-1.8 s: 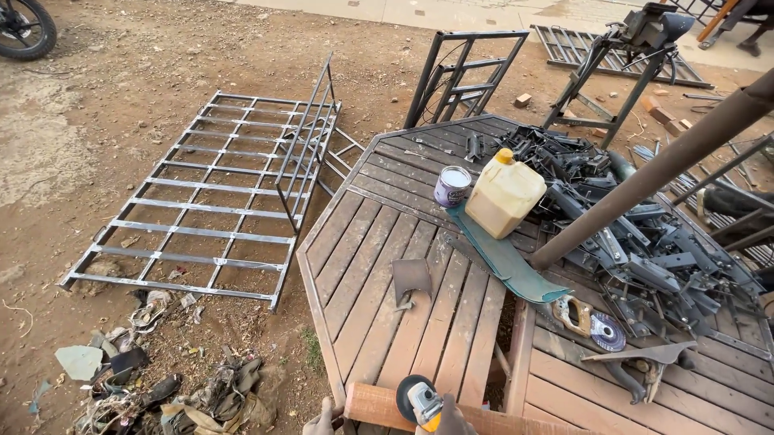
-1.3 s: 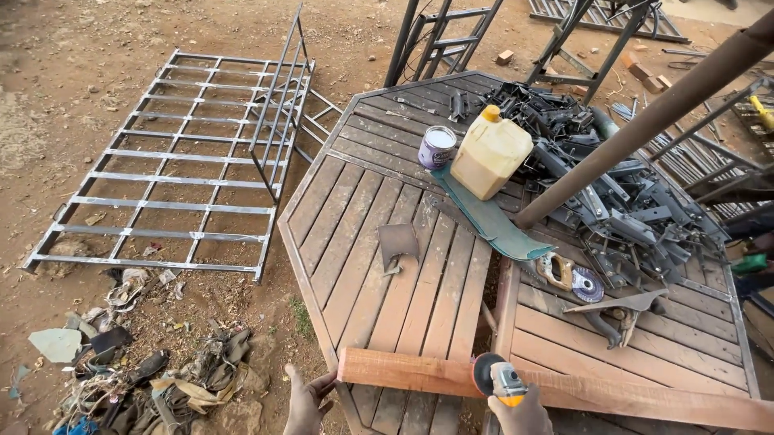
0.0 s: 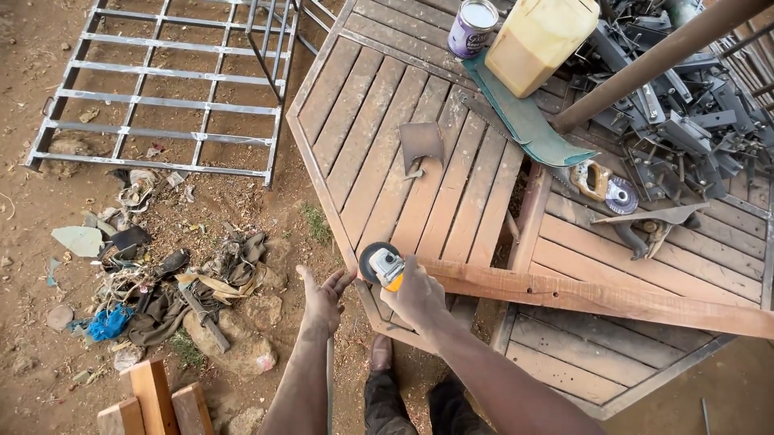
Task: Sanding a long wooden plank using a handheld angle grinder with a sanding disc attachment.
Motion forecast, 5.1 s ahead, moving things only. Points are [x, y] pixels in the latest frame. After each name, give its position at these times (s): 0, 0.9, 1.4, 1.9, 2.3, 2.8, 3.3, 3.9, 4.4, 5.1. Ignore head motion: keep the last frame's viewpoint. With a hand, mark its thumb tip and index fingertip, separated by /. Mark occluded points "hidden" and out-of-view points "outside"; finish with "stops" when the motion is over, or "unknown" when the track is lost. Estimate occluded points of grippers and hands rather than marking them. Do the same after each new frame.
orange and silver angle grinder: [388, 271] [479, 282] [639, 303] [625, 309] [703, 314] [716, 319] [754, 324] [740, 325] [764, 329] [666, 309]
long wooden plank with drilled holes: [593, 298] outside outside outside outside outside outside outside outside outside
left hand: [293, 266]/[342, 270] [372, 264]/[355, 267] [367, 264]/[355, 271] [505, 280]/[444, 266] [521, 296]/[448, 267] [484, 290]/[420, 260] unknown
right hand: [382, 288]/[405, 267] [471, 296]/[496, 281] [619, 309]/[654, 311] [613, 322]/[644, 312] [693, 324]/[721, 322] [699, 329]/[732, 326] [742, 336]/[772, 333] [724, 338]/[756, 332] [748, 339]/outside [650, 320]/[678, 318]

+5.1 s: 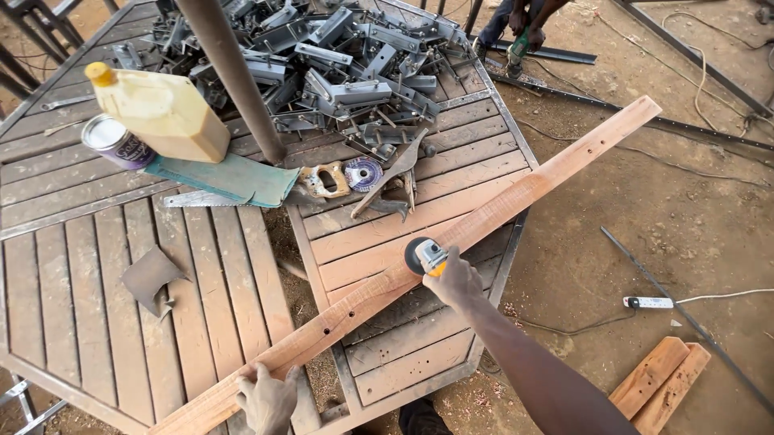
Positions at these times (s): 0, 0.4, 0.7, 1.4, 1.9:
orange and silver angle grinder: [432, 259] [341, 333] [333, 332] [278, 364] [171, 433]
long wooden plank with drilled holes: [399, 277] [395, 287] [449, 247] [449, 247] [343, 323]
left hand: [296, 363]/[256, 366] [211, 392]/[206, 385] [142, 400]/[127, 402] outside outside
right hand: [424, 280]/[447, 256] [339, 357]/[356, 324] [327, 355]/[351, 326] [274, 389]/[296, 351] outside/[190, 414]

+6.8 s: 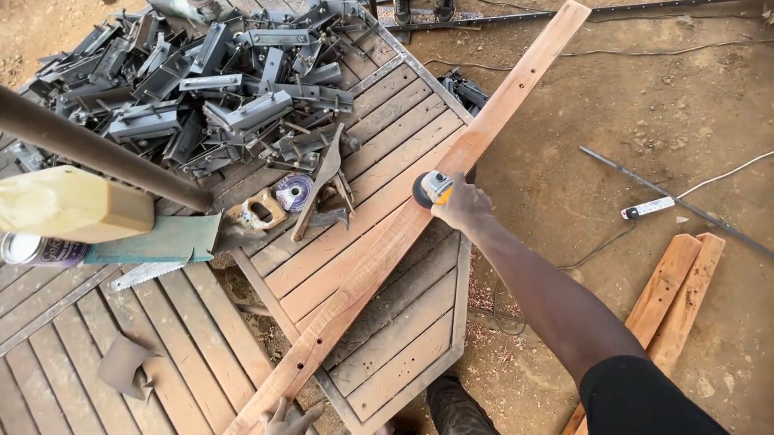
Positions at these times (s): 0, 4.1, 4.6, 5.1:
orange and silver angle grinder: [438, 188] [406, 236] [292, 374] outside
long wooden plank with drilled holes: [376, 259] [383, 256] [368, 267] [312, 333]
left hand: [324, 406]/[300, 398] [243, 431]/outside outside outside
right hand: [432, 210]/[456, 181] [403, 260]/[422, 225] [296, 398]/[306, 356] outside

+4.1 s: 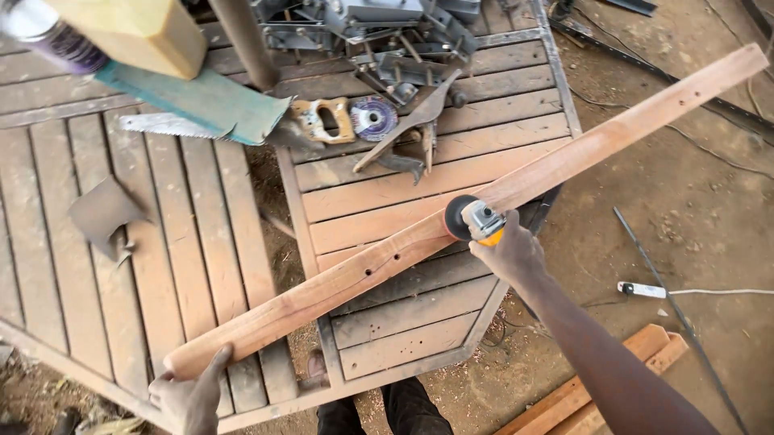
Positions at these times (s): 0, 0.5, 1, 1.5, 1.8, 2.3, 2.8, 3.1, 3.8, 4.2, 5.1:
orange and silver angle grinder: [484, 224] [305, 309] [178, 373] [354, 291] [251, 344] [223, 352] [178, 362] [239, 343] [266, 346] [199, 384] [284, 341]
long wooden plank with drilled holes: [438, 230] [428, 237] [370, 284] [368, 285] [363, 288] [354, 297] [362, 292] [366, 289] [370, 288] [370, 284] [388, 268]
left hand: [228, 345]/[166, 380] [194, 368]/[190, 364] [111, 416]/[182, 369] [121, 409]/[185, 366] [119, 414]/[181, 363] [120, 408]/[182, 363] [132, 403]/[187, 359] [138, 400]/[190, 356] [130, 400]/[195, 354] [118, 409]/[188, 358] [192, 366]/[184, 358]
right hand: [470, 246]/[504, 220] [302, 336]/[326, 298] [175, 403]/[197, 355] [335, 316]/[380, 279] [232, 375]/[270, 326] [217, 383]/[241, 335] [173, 393]/[198, 343] [228, 378]/[259, 328] [257, 379]/[286, 332] [191, 416]/[215, 361] [273, 371]/[305, 328]

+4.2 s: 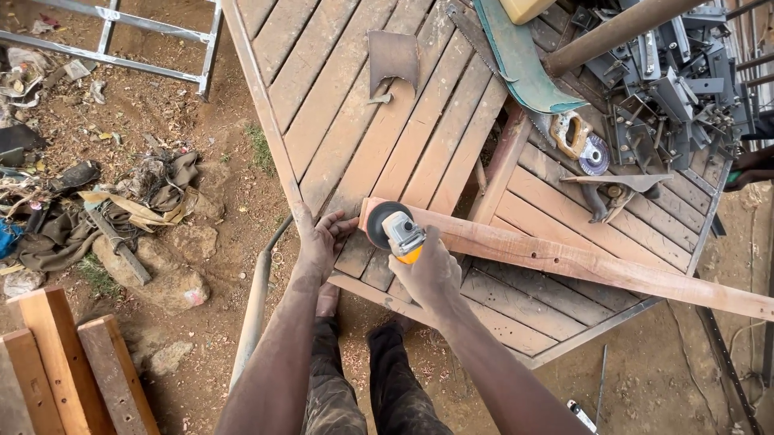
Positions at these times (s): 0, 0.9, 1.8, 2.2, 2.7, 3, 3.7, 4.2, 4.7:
orange and silver angle grinder: [405, 239] [475, 258] [506, 255] [499, 254] [554, 280] [545, 266] [586, 272] [589, 272] [542, 262]
long wooden plank with drilled holes: [593, 267] [609, 266] [609, 265] [609, 264] [625, 269] [609, 267] [637, 267] [623, 271] [614, 268]
left hand: [296, 207]/[345, 211] [381, 221]/[364, 210] [380, 221]/[364, 211] [380, 220]/[365, 210] [378, 221]/[363, 212] [375, 221]/[362, 211] [459, 242]/[378, 198] [450, 240]/[371, 198] [443, 240]/[406, 244]
right hand: [389, 258]/[423, 233] [458, 272]/[491, 260] [487, 267]/[521, 261] [478, 264]/[514, 259] [533, 287]/[566, 288] [524, 275]/[558, 276] [567, 277]/[598, 284] [575, 278]/[599, 281] [525, 277]/[558, 267]

